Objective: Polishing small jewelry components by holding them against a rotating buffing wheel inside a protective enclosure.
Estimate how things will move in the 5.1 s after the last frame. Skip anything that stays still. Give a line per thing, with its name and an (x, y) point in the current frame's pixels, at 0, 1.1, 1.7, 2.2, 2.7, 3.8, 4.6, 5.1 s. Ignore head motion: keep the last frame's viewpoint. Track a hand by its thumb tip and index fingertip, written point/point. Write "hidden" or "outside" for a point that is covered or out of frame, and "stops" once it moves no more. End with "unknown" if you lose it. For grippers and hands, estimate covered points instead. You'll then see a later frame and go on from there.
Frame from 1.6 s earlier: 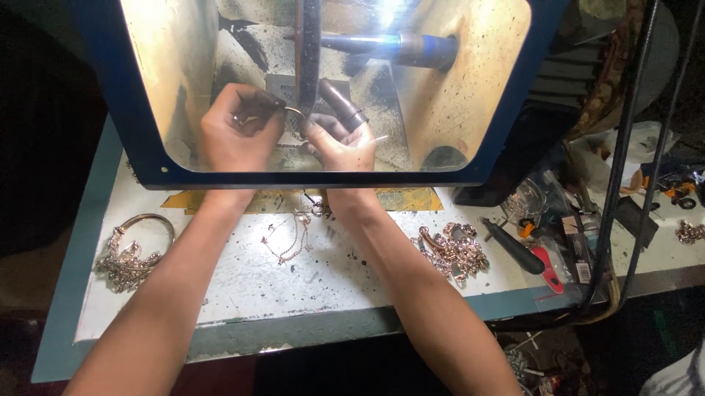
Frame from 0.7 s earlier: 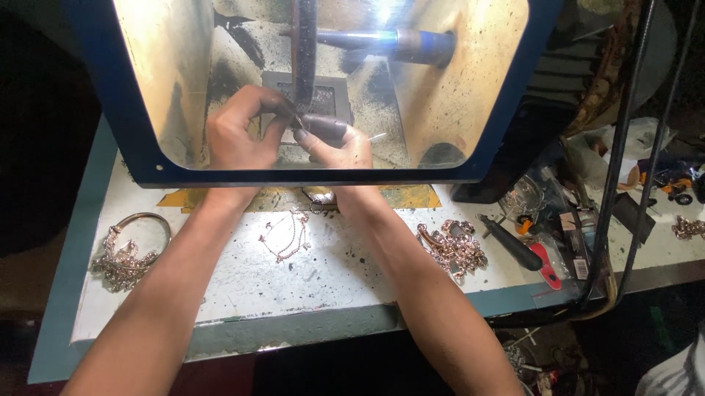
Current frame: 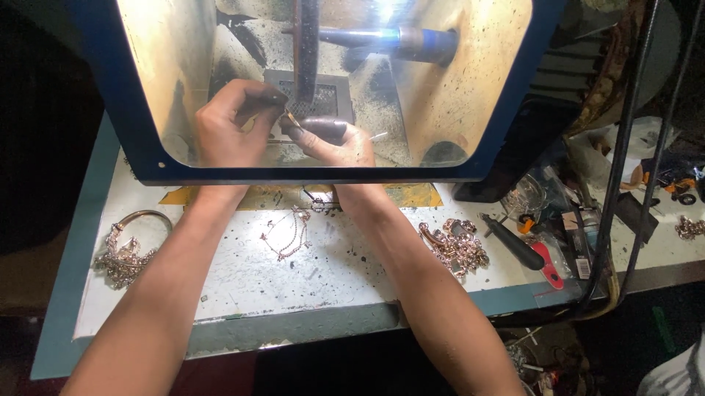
small curved rose-gold bracelet piece: (291, 117) (299, 107) (302, 107) stops
left hand: (279, 107)/(280, 96) (300, 101)/(274, 93) (300, 104)/(277, 97) (304, 103)/(284, 100) (301, 115)/(301, 100) stops
right hand: (288, 128)/(297, 120) (296, 118)/(302, 108) (296, 115)/(303, 105) (301, 115)/(306, 106) (298, 108)/(305, 105) stops

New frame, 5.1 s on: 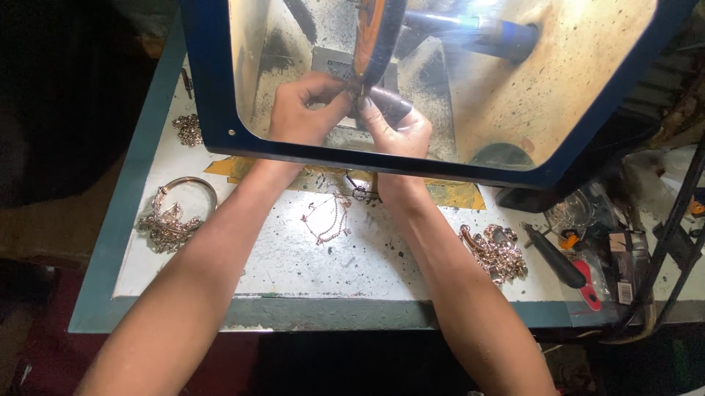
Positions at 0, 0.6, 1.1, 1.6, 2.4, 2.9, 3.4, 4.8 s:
left hand: (353, 94)/(355, 83) (356, 93)/(359, 101) (359, 91)/(358, 106) (355, 91)/(357, 101) (348, 90)/(354, 87) (357, 91)/(355, 96) (360, 90)/(355, 99) (363, 93)/(362, 87)
right hand: (353, 93)/(358, 87) (361, 98)/(363, 87) (362, 94)/(361, 89) (358, 100)/(360, 88) (354, 103)/(360, 86) (361, 98)/(362, 87) (360, 96)/(361, 89) (366, 103)/(366, 87)

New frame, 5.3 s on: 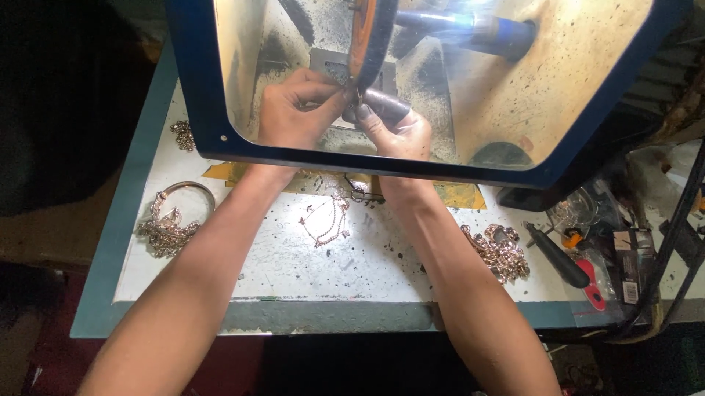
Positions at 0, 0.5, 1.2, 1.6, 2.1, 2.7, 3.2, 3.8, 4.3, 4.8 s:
small curved rose-gold bracelet piece: (358, 97) (359, 93) (358, 94) (343, 96) (348, 96) (358, 92) (361, 88) (359, 90) (355, 95) (356, 97)
left hand: (358, 95)/(354, 97) (356, 94)/(354, 99) (351, 91)/(350, 87) (340, 87)/(336, 72) (347, 91)/(341, 76) (349, 83)/(344, 68) (351, 81)/(346, 65) (347, 81)/(344, 66) stops
right hand: (354, 109)/(356, 89) (358, 97)/(356, 91) (354, 97)/(360, 87) (329, 107)/(340, 94) (344, 114)/(352, 105) (351, 98)/(358, 91) (351, 94)/(356, 91) (345, 97)/(354, 92) (339, 102)/(351, 92) (340, 104)/(352, 95)

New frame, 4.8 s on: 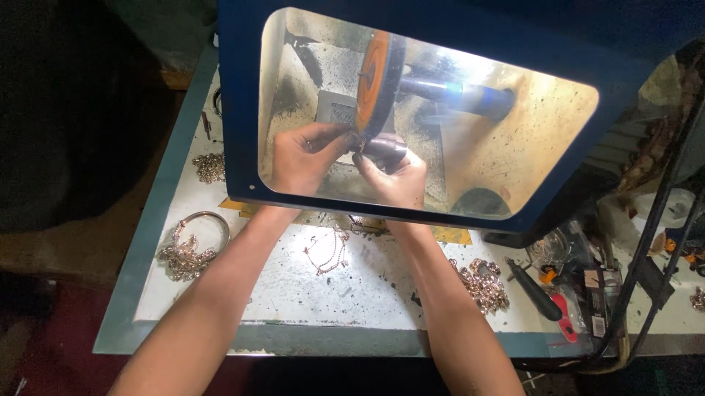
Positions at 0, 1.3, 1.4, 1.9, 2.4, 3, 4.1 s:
small curved rose-gold bracelet piece: (360, 146) (355, 144) (359, 146) (343, 152) (358, 150) (352, 147) (362, 141)
left hand: (352, 136)/(349, 120) (347, 140)/(346, 125) (355, 149)/(349, 134) (342, 145)/(341, 137) (349, 150)/(354, 136) (347, 142)/(347, 120) (353, 143)/(352, 127)

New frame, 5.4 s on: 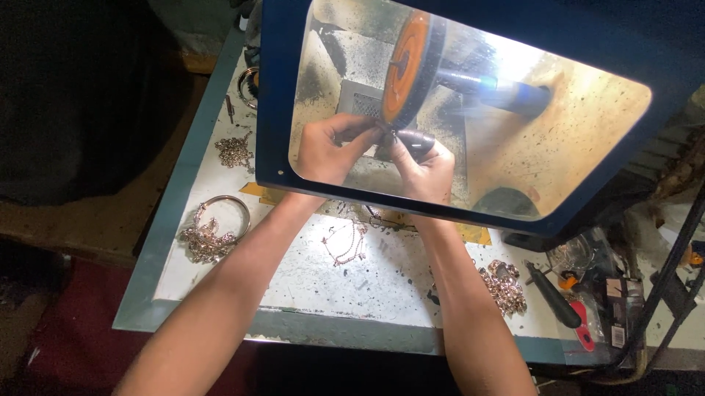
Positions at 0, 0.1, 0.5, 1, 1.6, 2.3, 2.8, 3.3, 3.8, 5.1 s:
small curved rose-gold bracelet piece: (391, 132) (390, 131) (390, 133) (384, 131) (381, 132) (382, 135) (380, 132) (381, 131) (385, 131) (376, 150)
left hand: (380, 132)/(379, 115) (380, 131)/(378, 115) (380, 131)/(379, 114) (377, 130)/(378, 114) (380, 128)/(377, 114) (380, 126)/(376, 114) (377, 124)/(374, 112) (380, 126)/(376, 114) (379, 123)/(374, 110) (341, 105)/(362, 121)
right hand: (375, 134)/(382, 130) (375, 135)/(383, 131) (371, 142)/(384, 131) (378, 137)/(387, 130) (375, 136)/(384, 129) (375, 142)/(384, 132) (368, 144)/(382, 131) (374, 137)/(382, 129) (381, 135)/(383, 131) (373, 162)/(376, 158)

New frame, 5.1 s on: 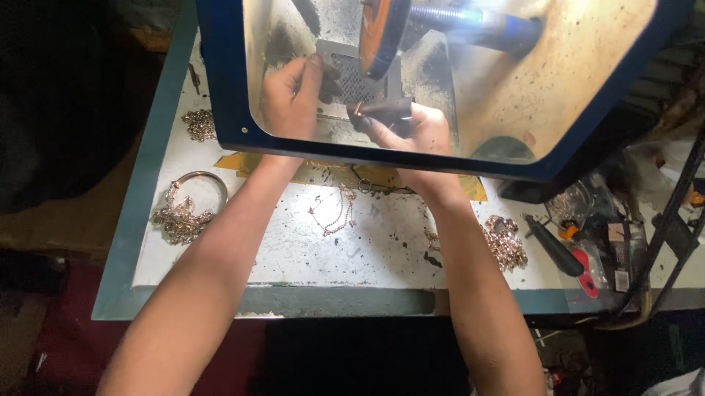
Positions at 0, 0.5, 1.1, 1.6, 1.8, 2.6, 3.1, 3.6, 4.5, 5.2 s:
small curved rose-gold bracelet piece: (358, 110) (371, 182) (383, 252) (389, 256) (433, 250) (438, 240) stops
left hand: (313, 58)/(339, 76) (328, 67)/(324, 99) (321, 62)/(342, 83) (322, 60)/(319, 100) (322, 59)/(310, 98) (323, 60)/(338, 84) (322, 61)/(340, 80) (321, 61)/(322, 99) (324, 64)/(342, 83) (328, 64)/(341, 88)
right hand: (353, 118)/(358, 115) (401, 257)/(396, 237) (394, 272)/(413, 244) (404, 264)/(440, 224) (449, 259)/(489, 229) (635, 287)/outside (537, 210)/(606, 216) (509, 156)/(570, 179) (521, 176)/(627, 165) (523, 223)/(595, 195)

